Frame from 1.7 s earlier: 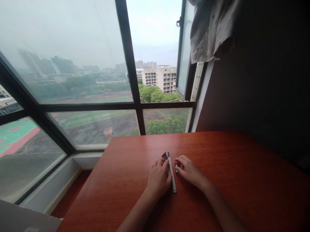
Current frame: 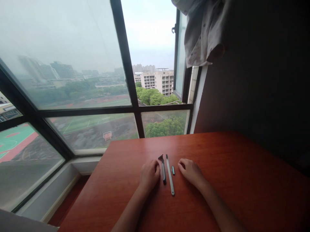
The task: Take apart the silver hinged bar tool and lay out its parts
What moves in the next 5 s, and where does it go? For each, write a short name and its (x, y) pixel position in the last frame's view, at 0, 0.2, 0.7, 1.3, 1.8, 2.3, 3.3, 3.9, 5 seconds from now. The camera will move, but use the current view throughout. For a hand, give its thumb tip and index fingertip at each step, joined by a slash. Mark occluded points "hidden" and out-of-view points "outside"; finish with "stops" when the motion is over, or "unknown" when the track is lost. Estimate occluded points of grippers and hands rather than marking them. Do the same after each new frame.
silver razor handle: (163, 169) (163, 169) (159, 164) (161, 159) (162, 164) (166, 167) (167, 168) (167, 167) (165, 163)
black and teal razor cartridge: (160, 157) (160, 157) (162, 155) (164, 151) (168, 157) (172, 162) (173, 163) (173, 163) (180, 160)
left hand: (157, 166)/(159, 168) (160, 166)/(159, 168) (159, 166)/(159, 168) (161, 159)/(162, 166) (162, 159)/(162, 172) (167, 163)/(165, 176) (168, 163)/(165, 177) (168, 162)/(166, 177) (165, 161)/(165, 173)
right hand: (180, 165)/(180, 167) (180, 164)/(179, 167) (180, 165)/(179, 167) (180, 165)/(180, 168) (174, 164)/(171, 158) (174, 169)/(171, 159) (175, 171)/(173, 160) (175, 171)/(172, 160) (178, 166)/(177, 157)

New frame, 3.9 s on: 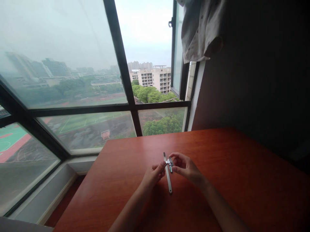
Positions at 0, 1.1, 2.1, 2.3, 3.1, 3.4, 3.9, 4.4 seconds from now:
silver razor handle: (165, 166) (162, 162) (159, 159) (158, 158) stops
white toothbrush: (168, 174) (168, 174) (168, 174) (168, 174) (168, 167) (175, 155) (171, 157) (171, 159)
black and teal razor cartridge: (170, 161) (178, 158) (204, 164) (204, 163) (205, 166) stops
left hand: (165, 161)/(164, 176) (162, 159)/(162, 172) (159, 158)/(160, 167) (157, 157)/(159, 166) (157, 157)/(159, 165) (157, 157)/(159, 163) (157, 157)/(161, 163) (157, 157)/(160, 160)
right hand: (172, 169)/(170, 158) (175, 164)/(174, 155) (206, 166)/(201, 162) (205, 164)/(201, 160) (172, 173)/(167, 161) (177, 159)/(172, 157) (174, 160)/(169, 157) (173, 160)/(168, 160)

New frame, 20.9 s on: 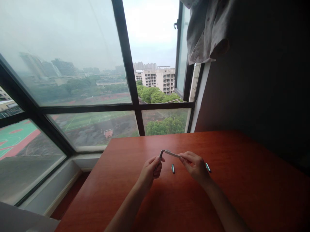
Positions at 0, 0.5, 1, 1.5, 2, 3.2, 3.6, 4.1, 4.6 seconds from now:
right hand: (181, 158)/(177, 157) (182, 157)/(178, 156) (183, 156)/(180, 156) (181, 158)/(177, 157) (181, 158)/(177, 157) (181, 158)/(179, 163) (181, 158)/(178, 159) stops

